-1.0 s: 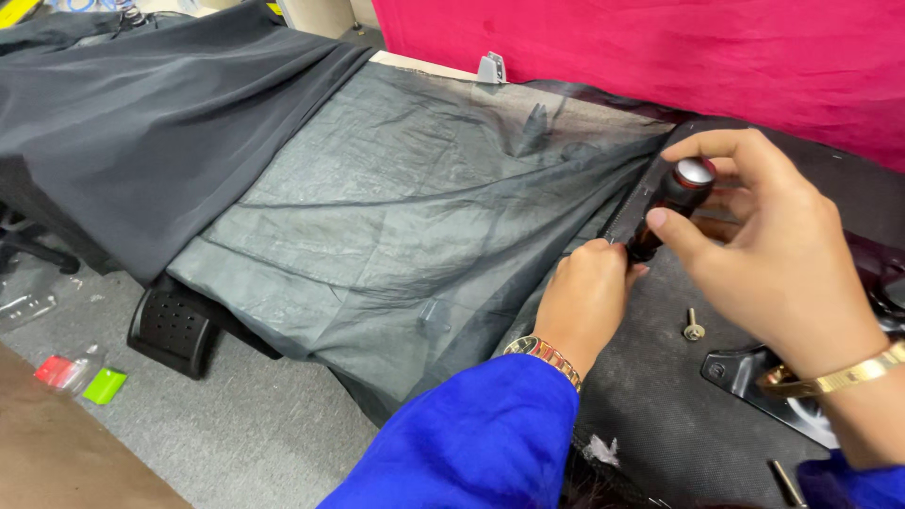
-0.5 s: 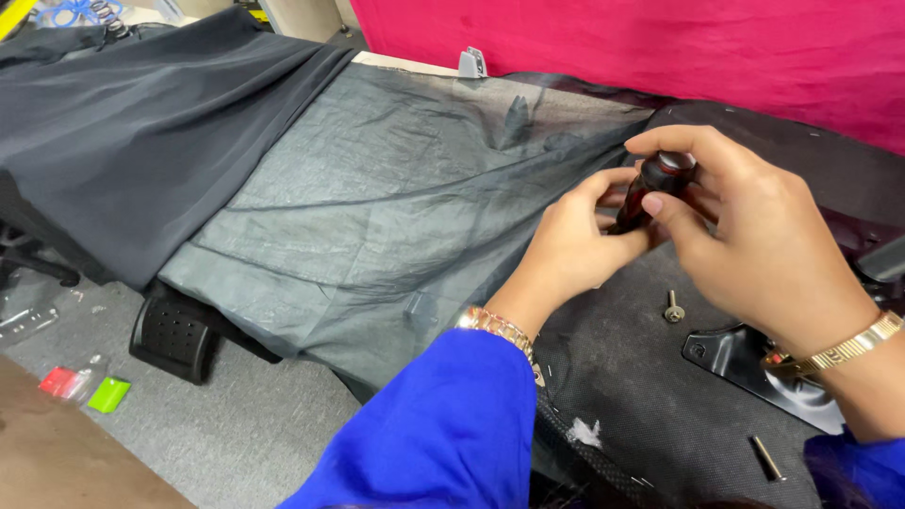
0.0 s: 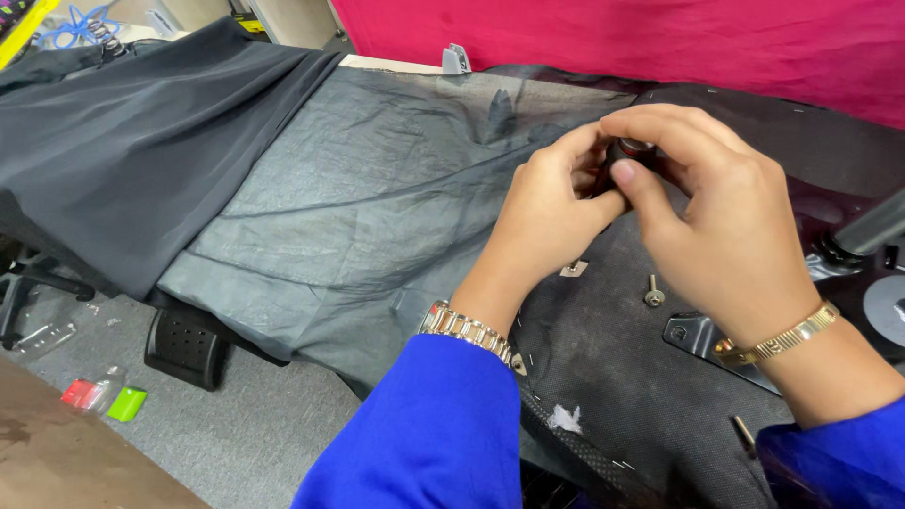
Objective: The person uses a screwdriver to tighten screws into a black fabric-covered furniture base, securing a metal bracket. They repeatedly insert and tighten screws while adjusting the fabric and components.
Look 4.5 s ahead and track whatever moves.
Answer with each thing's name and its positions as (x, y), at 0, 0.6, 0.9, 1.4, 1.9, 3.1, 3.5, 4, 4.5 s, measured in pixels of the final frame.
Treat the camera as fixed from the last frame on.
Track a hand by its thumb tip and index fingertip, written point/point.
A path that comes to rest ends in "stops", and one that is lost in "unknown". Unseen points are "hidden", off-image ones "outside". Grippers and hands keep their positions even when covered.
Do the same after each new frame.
black and red screwdriver with silver cap: (619, 163) (616, 165) (605, 165) (608, 175) (608, 176) (588, 191) (583, 182) (581, 184) (577, 193)
left hand: (629, 187)/(623, 129) (637, 170)/(626, 127) (641, 184)/(622, 126) (650, 188)/(630, 141) (634, 198)/(619, 157) (597, 197)/(611, 137) (608, 212)/(590, 192) (600, 196)/(634, 162) (579, 207)/(617, 184)
right hand: (612, 169)/(611, 126) (612, 150)/(621, 119) (611, 145)/(618, 121) (614, 150)/(603, 127) (597, 165)/(601, 126) (575, 163)/(573, 131) (582, 168)/(574, 134) (583, 153)/(586, 113) (583, 155)/(594, 121)

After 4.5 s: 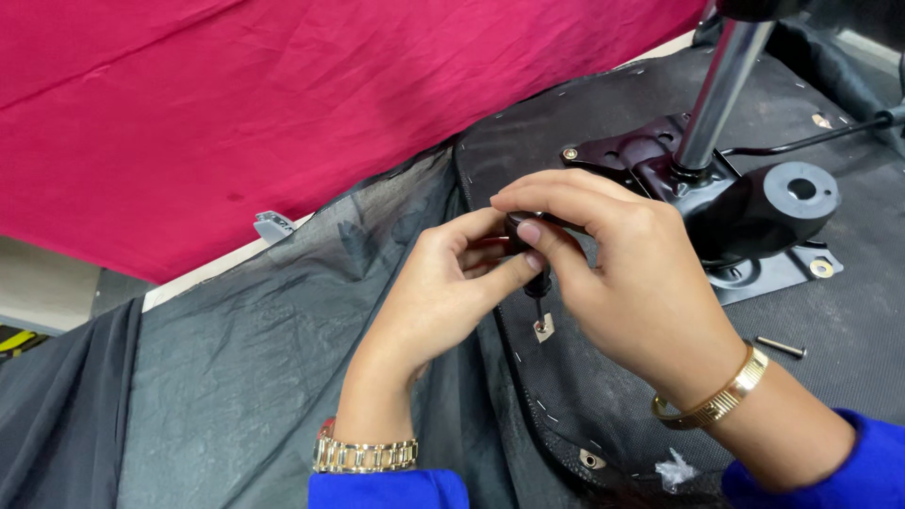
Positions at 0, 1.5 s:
black and red screwdriver with silver cap: (530, 259) (552, 256)
left hand: (534, 266)/(536, 225) (558, 255)/(532, 201)
right hand: (524, 231)/(507, 200) (548, 239)/(527, 215)

